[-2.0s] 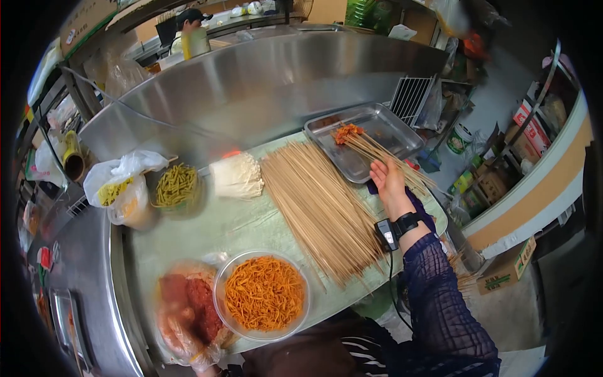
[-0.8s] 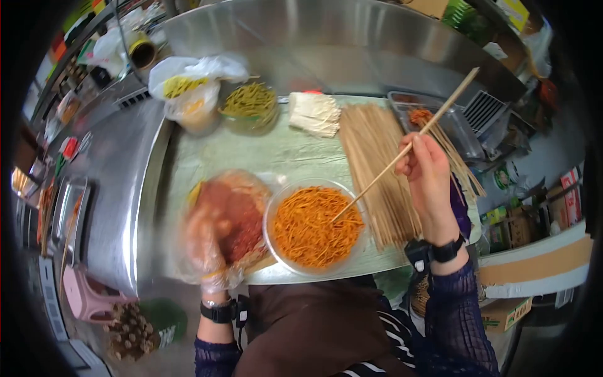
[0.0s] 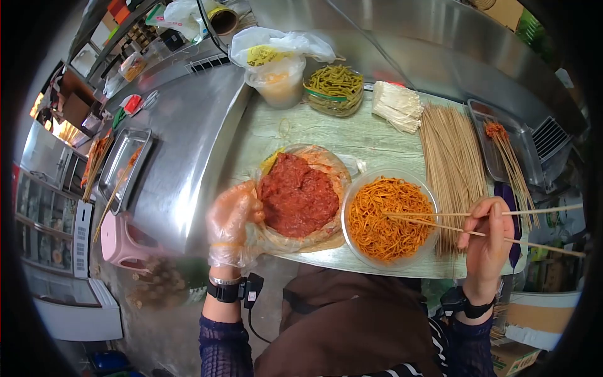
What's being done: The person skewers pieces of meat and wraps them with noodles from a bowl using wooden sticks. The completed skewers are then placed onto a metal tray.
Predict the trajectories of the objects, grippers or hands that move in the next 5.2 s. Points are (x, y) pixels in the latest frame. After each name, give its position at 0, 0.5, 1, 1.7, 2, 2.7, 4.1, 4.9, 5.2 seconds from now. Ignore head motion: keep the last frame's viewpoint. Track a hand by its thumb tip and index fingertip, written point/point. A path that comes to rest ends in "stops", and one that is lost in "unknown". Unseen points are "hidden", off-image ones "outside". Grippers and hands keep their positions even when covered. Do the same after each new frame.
pair of wooden skewers: (476, 224) (448, 232) (448, 232) (450, 233) (449, 233) (451, 234) (506, 231) (491, 233) (522, 240)
slice of raw red meat: hidden hidden hidden (270, 176) (286, 192) (290, 189) (300, 193) (304, 205) (305, 204)
left hand: (247, 197)/(248, 185) (262, 199)/(261, 191) (268, 190)/(266, 184) (271, 173)/(272, 174) (283, 186)/(291, 186) (298, 190)/(296, 188) (303, 195)/(304, 184) (304, 201)/(305, 193) (297, 198)/(298, 191)
right hand: (501, 203)/(482, 212) (472, 220)/(450, 225) (465, 221)/(445, 223) (463, 221)/(445, 224) (463, 221)/(444, 224) (464, 221)/(445, 224) (516, 212)/(496, 218) (494, 214)/(474, 222) (517, 220)/(497, 224)

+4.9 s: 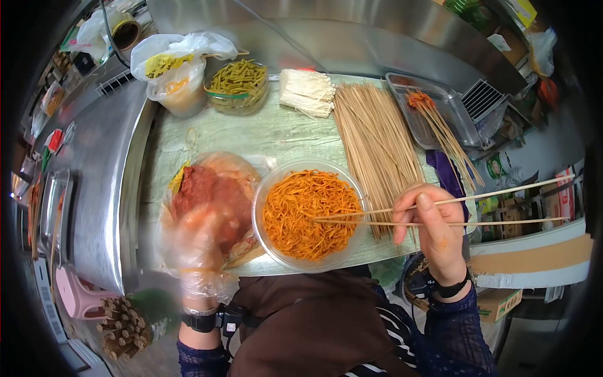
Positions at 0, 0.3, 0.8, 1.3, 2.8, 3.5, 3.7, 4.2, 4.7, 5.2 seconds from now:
pair of wooden skewers: (429, 214) (470, 214) (475, 202) (478, 182) (418, 218) (421, 238) (422, 239) (420, 230) (414, 220) (412, 226)
slice of raw red meat: (213, 221) (214, 219) (213, 224) (243, 225) (270, 228) (274, 239) (276, 241) (267, 239) (273, 243) (267, 243)
clump of orange noodles: hidden hidden hidden (336, 164) (275, 232) (270, 247) (272, 248) (279, 232) (281, 240) (275, 236)
left hand: (211, 217)/(212, 208) (203, 216)/(205, 207) (207, 231)/(209, 213) (211, 214)/(234, 199) (277, 249)/(268, 215) (281, 254)/(275, 231) (279, 250)/(275, 236) (258, 238)/(253, 224) (267, 245)/(264, 226) (260, 244)/(258, 225)
right hand: (427, 193)/(405, 206) (459, 194)/(435, 202) (478, 177)/(448, 192) (506, 158)/(474, 169) (439, 191)/(397, 213) (412, 219)/(373, 235) (421, 221)/(381, 236) (412, 213)/(386, 228) (442, 192)/(417, 208) (425, 205)/(397, 220)

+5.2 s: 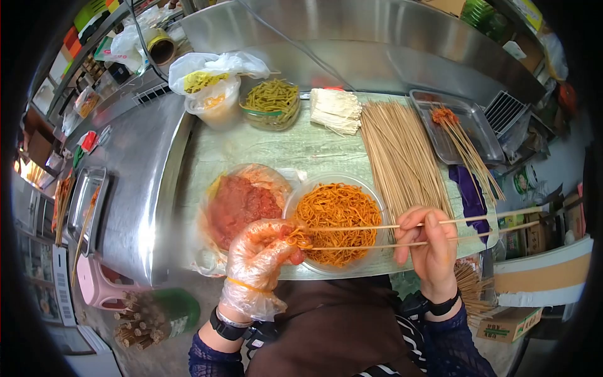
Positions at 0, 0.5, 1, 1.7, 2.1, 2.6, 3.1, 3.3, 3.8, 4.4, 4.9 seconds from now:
pair of wooden skewers: (422, 233) (414, 228) (411, 227) (410, 212) (419, 223) (415, 222) (398, 265) (395, 265) (354, 288) (438, 213) (477, 149)
slice of raw red meat: (293, 243) (302, 246) (303, 249) (303, 241) (304, 247) (279, 223) (274, 211) (273, 211) (251, 217) (371, 189) (456, 114)
left hand: (287, 243)/(286, 227) (295, 247)/(297, 229) (295, 249)/(295, 233) (300, 242)/(297, 218) (285, 233)/(301, 225) (254, 220)/(268, 205) (267, 219)/(268, 198) (262, 218)/(264, 198) (243, 217)/(245, 195) (215, 205)/(208, 186) (221, 215)/(215, 199)
right hand: (434, 214)/(408, 227) (428, 205)/(403, 220) (415, 204)/(391, 221) (425, 185)/(404, 207) (425, 198)/(401, 217) (450, 199)/(419, 218) (410, 257)/(375, 257) (401, 255)/(370, 257) (327, 283)/(320, 275) (432, 211)/(418, 203) (477, 144)/(470, 141)

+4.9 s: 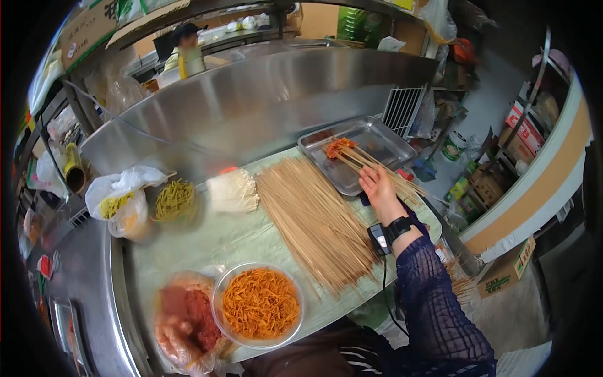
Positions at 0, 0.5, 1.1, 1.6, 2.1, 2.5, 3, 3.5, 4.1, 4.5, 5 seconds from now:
pair of wooden skewers: hidden hidden (332, 209) (314, 272) (314, 283) (315, 282) (357, 269) (374, 261) (377, 262) (374, 258) (375, 254)
slice of raw red meat: hidden hidden hidden hidden (166, 323) (159, 327) (177, 327) (180, 330) (186, 326) stops
left hand: (169, 326)/(160, 313) (171, 325)/(164, 313) (167, 327)/(162, 316) (160, 340)/(156, 332) (173, 324)/(170, 322) (145, 324)/(152, 321) (176, 327)/(169, 318) (177, 330)/(177, 323) (179, 323)/(181, 316) stops
right hand: (375, 163)/(367, 163) (325, 220)/(331, 218) (332, 191)/(325, 194) (329, 249)/(319, 252) (329, 261)/(317, 267) (332, 260)/(319, 266) (363, 250)/(342, 261) (375, 241)/(348, 260) (362, 252)/(345, 269) (356, 250)/(340, 266) (371, 239)/(351, 257)

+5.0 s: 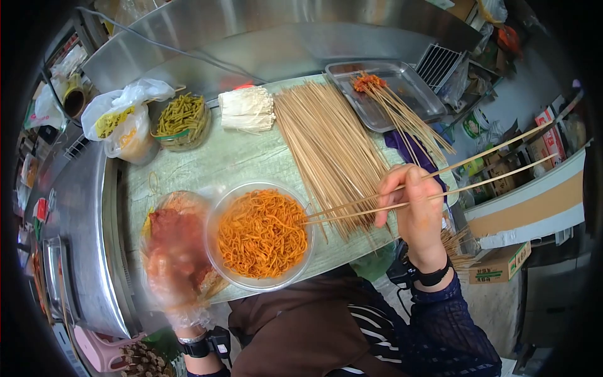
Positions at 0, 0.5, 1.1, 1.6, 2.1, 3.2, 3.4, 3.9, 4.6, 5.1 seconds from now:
pair of wooden skewers: (417, 190) (417, 201) (417, 188) (414, 171) (341, 309) (360, 225) (356, 219) (335, 218) (326, 201) (328, 202)
slice of raw red meat: (173, 256) (167, 267) (172, 267) (200, 267) (213, 259) (210, 265) (213, 265) (211, 263) (217, 271) (221, 265)
clump of orange noodles: hidden hidden hidden (250, 210) (198, 277) (211, 257) (213, 262) (209, 268) (213, 277) (211, 266)
left hand: (163, 254)/(167, 250) (158, 265)/(161, 256) (161, 275)/(166, 256) (177, 269)/(193, 246) (170, 257)/(211, 237) (197, 267)/(202, 249) (204, 268)/(205, 251) (220, 272)/(214, 252) (219, 271)/(213, 260) (217, 268)/(213, 244)
right hand: (417, 169)/(387, 189) (414, 177)/(384, 199) (406, 164)/(377, 190) (431, 138)/(390, 163) (307, 311)/(288, 305) (349, 206)/(317, 226) (353, 197)/(324, 221) (333, 192)/(307, 218) (325, 175)/(307, 202) (324, 177)/(305, 203)

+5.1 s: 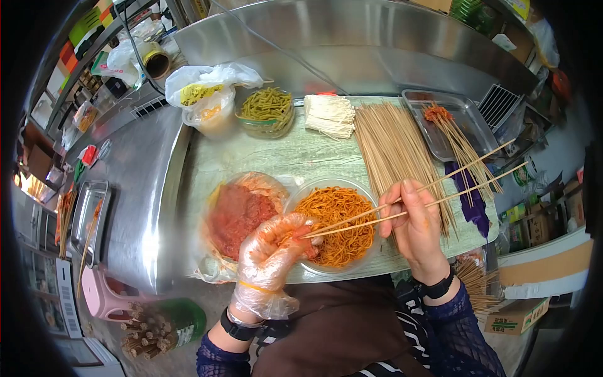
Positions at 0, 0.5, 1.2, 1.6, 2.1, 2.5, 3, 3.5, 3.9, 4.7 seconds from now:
pair of wooden skewers: (411, 202) (417, 193) (392, 260) (387, 284) (346, 293) (367, 252) (473, 138) hidden hidden hidden
slice of raw red meat: (303, 239) (305, 246) (272, 211) (266, 212) (254, 218) (250, 214) (447, 97) hidden hidden hidden
left hand: (300, 241)/(300, 220) (293, 236)/(305, 229) (254, 214)/(268, 200) (257, 216)/(261, 200) (244, 219)/(243, 204) (226, 211)/(223, 193) (228, 218)/(216, 207) (228, 220)/(221, 207) (226, 222)/(222, 210) (211, 225)/(208, 211)
right hand: (412, 182)/(392, 200) (405, 177)/(386, 194) (394, 260)/(370, 251) (347, 279)/(343, 264) (303, 279)/(300, 266) (337, 247)/(331, 237) (484, 147)/(476, 140) (427, 151)/(424, 150) (412, 165)/(417, 167) (392, 184)/(387, 179)

